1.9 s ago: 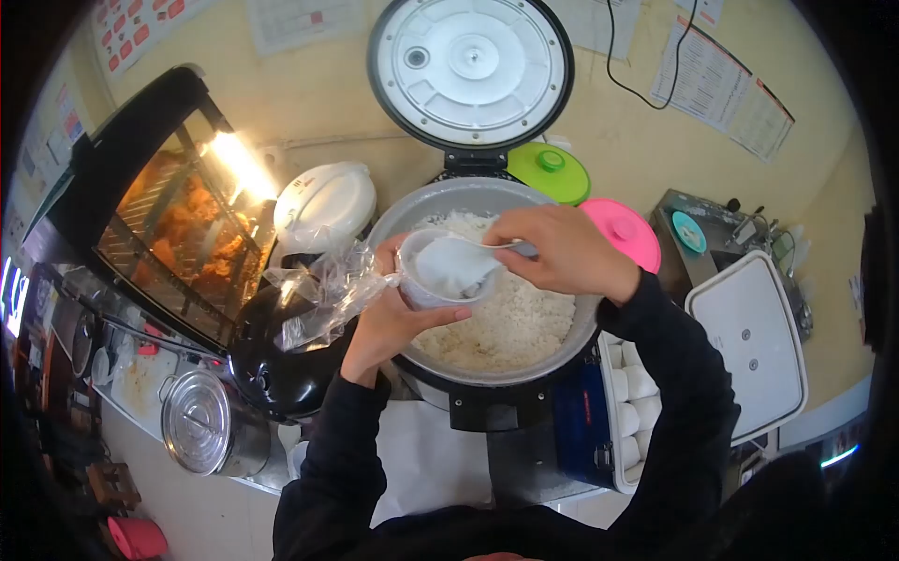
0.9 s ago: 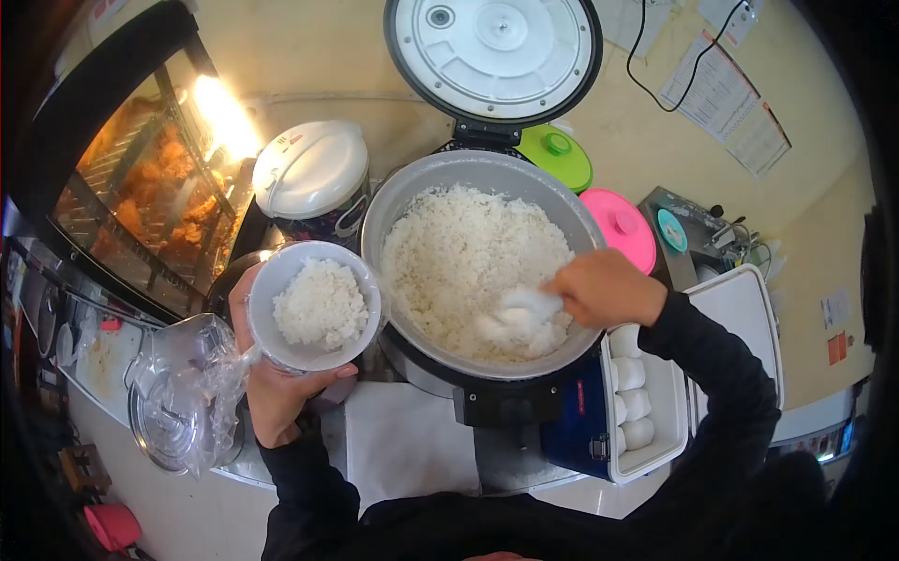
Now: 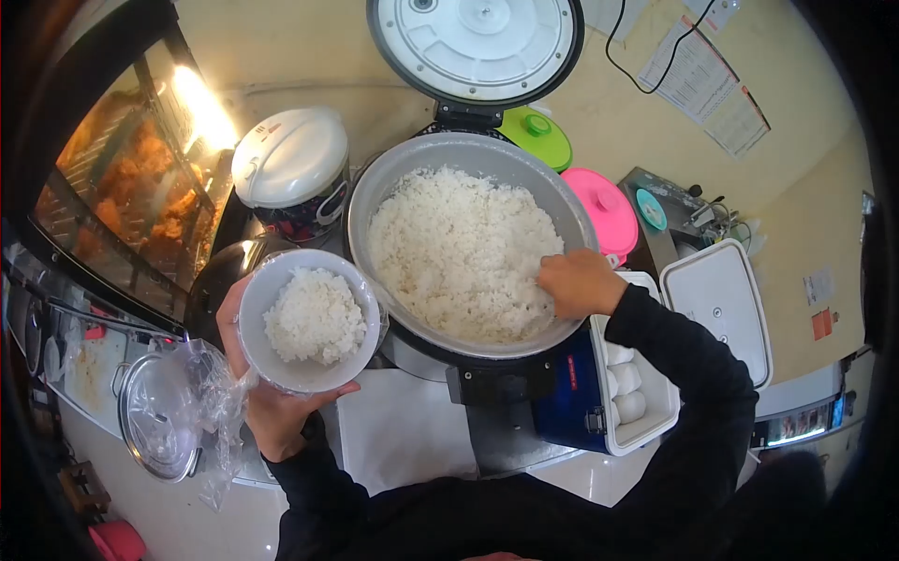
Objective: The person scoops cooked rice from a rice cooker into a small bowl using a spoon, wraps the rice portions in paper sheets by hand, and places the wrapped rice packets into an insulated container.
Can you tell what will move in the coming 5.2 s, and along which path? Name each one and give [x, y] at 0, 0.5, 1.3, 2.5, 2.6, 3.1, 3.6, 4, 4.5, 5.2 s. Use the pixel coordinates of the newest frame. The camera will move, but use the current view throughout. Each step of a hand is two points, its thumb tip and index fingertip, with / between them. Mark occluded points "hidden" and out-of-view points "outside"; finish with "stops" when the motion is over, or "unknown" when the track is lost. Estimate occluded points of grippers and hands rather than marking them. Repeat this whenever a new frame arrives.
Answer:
small white bowl lined with clear plastic: [309, 321] [302, 322] [324, 311] [295, 326] [286, 323] [406, 235] [458, 232] [355, 268] [359, 255] [460, 254]
white plastic rice paddle: [491, 233] [485, 290] [510, 306] [466, 290] [469, 302] [514, 201] [527, 212] [449, 278] [519, 240] [506, 256]
portion of cooked white rice: [315, 317] [306, 318] [328, 306] [301, 321] [290, 318] [410, 236] [460, 221] [357, 264] [362, 251] [449, 250]
left hand: [354, 384]/[279, 322] [343, 385]/[295, 343] [366, 377]/[296, 312] [331, 386]/[285, 337] [325, 381]/[280, 334] [433, 288]/[372, 192] [475, 276]/[411, 196] [399, 331]/[307, 237] [397, 320]/[328, 245] [494, 305]/[421, 214]
right hand: [564, 297]/[557, 289] [515, 287]/[498, 280] [544, 304]/[520, 297] [496, 289]/[481, 288] [491, 301]/[481, 305] [541, 223]/[523, 205] [576, 252]/[545, 211] [491, 284]/[462, 273] [556, 260]/[526, 238] [551, 286]/[537, 263]

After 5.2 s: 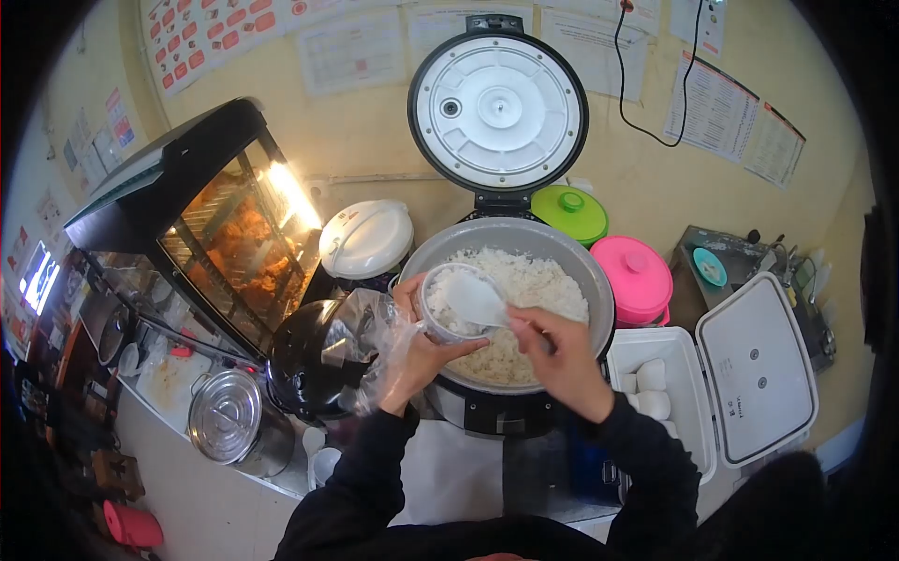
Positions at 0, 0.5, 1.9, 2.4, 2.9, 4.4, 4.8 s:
small white bowl lined with clear plastic: [457, 304] [458, 316] [412, 339] [440, 378] [459, 384] [357, 327] [411, 306]
white plastic rice paddle: [483, 303] [471, 314] [512, 306] [483, 384] [507, 401] [457, 335] [473, 288]
portion of cooked white rice: [448, 302] [449, 313] [407, 334] [432, 370] [453, 381] [358, 323] [409, 301]
left hand: [486, 345]/[428, 276] [475, 359]/[428, 289] [432, 394]/[387, 305] [448, 436]/[423, 333] [465, 439]/[444, 345] [379, 371]/[329, 306] [439, 343]/[387, 284]
right hand: [522, 325]/[511, 309] [507, 339]/[497, 322] [568, 297]/[544, 285] [537, 360]/[516, 355] [558, 396]/[541, 387] [483, 330]/[476, 334] [529, 319]/[501, 289]

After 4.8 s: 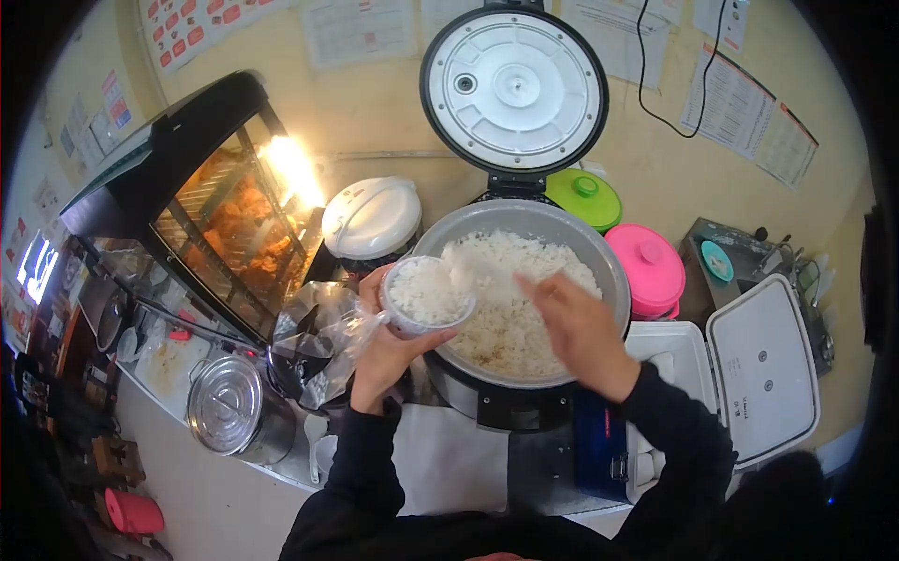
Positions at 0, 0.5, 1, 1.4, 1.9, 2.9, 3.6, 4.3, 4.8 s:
small white bowl lined with clear plastic: [427, 296] [451, 304] [458, 314] [440, 343] [529, 462] [509, 456] [547, 482] stops
white plastic rice paddle: [489, 275] [497, 307] [485, 302] [545, 336] [564, 352] stops
white wrapping paper sheet: [449, 461] [449, 461] [449, 461] [449, 461] [449, 461] [449, 461] [449, 471] [449, 487] [451, 475]
portion of cooked white rice: [427, 292] [449, 304] [459, 316] [436, 352] [516, 466] [434, 479] [434, 479] [434, 479] hidden
left hand: [454, 335]/[399, 270] [490, 340]/[413, 284] [491, 335]/[414, 305] [443, 359]/[380, 306] [456, 508]/[448, 472] [415, 526]/[422, 513] [401, 496]/[394, 474] [400, 483]/[401, 496] [433, 442]/[427, 421]
right hand: [551, 312]/[524, 279] [542, 348]/[527, 327] [528, 336]/[515, 326] [565, 345]/[566, 345] [556, 460]/[511, 449] [494, 460]/[523, 445] [435, 529]/[414, 516] [485, 509]/[485, 502] [452, 505]/[438, 491]

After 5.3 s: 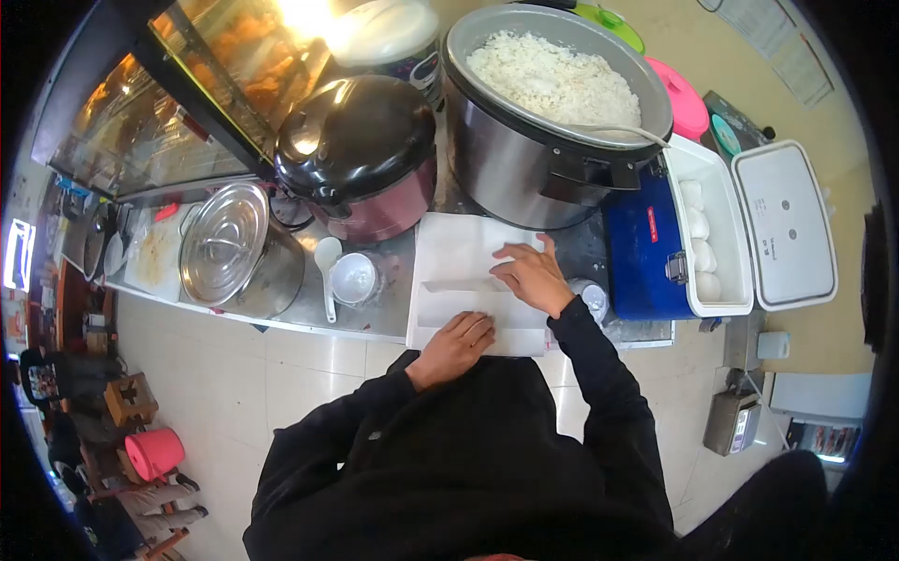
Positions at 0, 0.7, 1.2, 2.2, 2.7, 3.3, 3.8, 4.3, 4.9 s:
white wrapping paper sheet: [480, 299] [486, 305] [486, 304] [493, 307] [572, 270] [707, 266] [683, 181] [684, 186] [699, 181]
left hand: [478, 343]/[491, 326] [478, 352]/[497, 332] [448, 319]/[456, 306] [486, 316]/[499, 274] [559, 297]/[600, 263] [696, 291]/[704, 242] [699, 259]/[708, 231] [688, 264]/[694, 252] [576, 329]/[599, 285]
right hand: [509, 279]/[495, 265] [499, 331]/[488, 309] [519, 314]/[518, 303] [514, 322]/[514, 294] [556, 293]/[592, 251] [694, 277]/[732, 238] [672, 180]/[689, 170] [666, 200]/[668, 193] [690, 128]/[682, 114]

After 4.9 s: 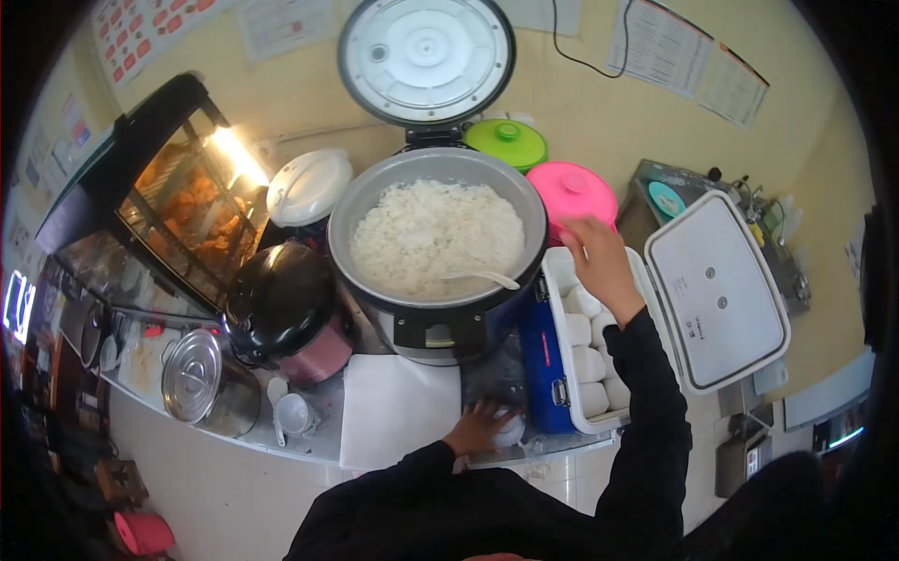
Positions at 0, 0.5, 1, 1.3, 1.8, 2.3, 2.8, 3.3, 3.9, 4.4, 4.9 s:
small white bowl lined with clear plastic: [507, 429] [390, 425] [320, 405] [298, 371] [310, 231] [382, 216] [389, 231] [316, 232] [297, 244] [373, 223] [380, 247]
white plastic rice paddle: [478, 276] [436, 205] [405, 202] [424, 262] [442, 260] [397, 167] [409, 214] [417, 200] [405, 258] [387, 204] [404, 204]
portion of cooked white rice: hidden hidden hidden [420, 274] [421, 271] [384, 212] [384, 236] [317, 232] [299, 242] [374, 223] [381, 246]
left hand: [497, 447]/[515, 405] [397, 456]/[395, 408] [311, 413]/[300, 388] [307, 387]/[289, 357] [322, 277]/[295, 209] [397, 255]/[366, 191] [399, 281]/[374, 202] [333, 274]/[293, 217] [323, 286]/[274, 238] [404, 257]/[343, 203] [403, 282]/[342, 218]
right hand: [562, 247]/[554, 232] [463, 206]/[455, 200] [435, 203]/[416, 207] [457, 257]/[437, 262] [458, 263]/[450, 268] [439, 176]/[427, 156] [430, 213]/[450, 204] [442, 205]/[440, 201] [422, 259]/[417, 261] [458, 246]/[402, 197] [449, 233]/[425, 201]

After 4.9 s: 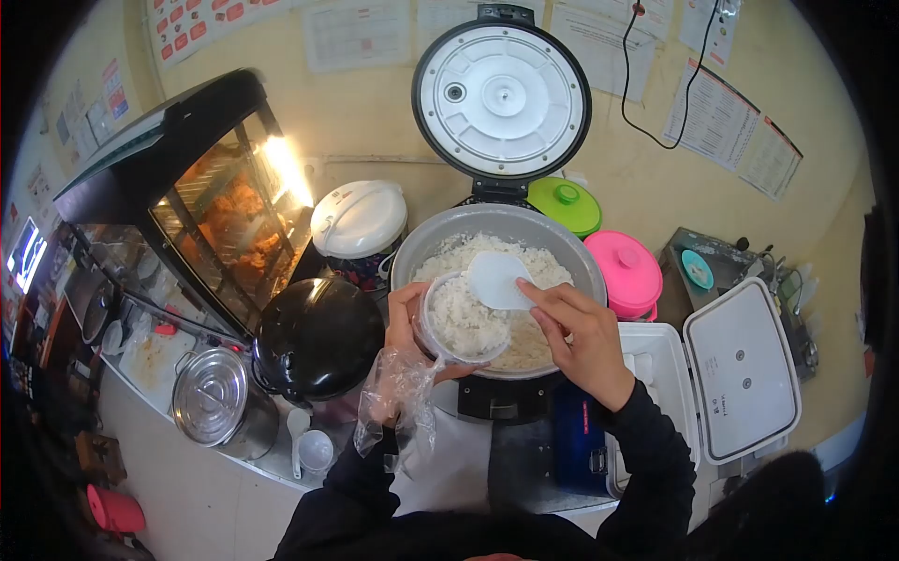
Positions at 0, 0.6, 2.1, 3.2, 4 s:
small white bowl lined with clear plastic: [465, 318] [463, 331] [475, 337] [492, 348] [487, 362]
white plastic rice paddle: [504, 283] [500, 302] [508, 355] [512, 354] [580, 377]
portion of cooked white rice: [465, 317] [463, 331] [464, 326] hidden [490, 359]
left hand: [482, 356]/[425, 280] [478, 378]/[421, 295] [495, 387]/[438, 300] [500, 406]/[451, 320] [507, 396]/[447, 324]
right hand: [541, 317]/[526, 284] [552, 337]/[527, 306] [553, 386]/[537, 354] [544, 380]/[534, 348] [606, 416]/[598, 385]

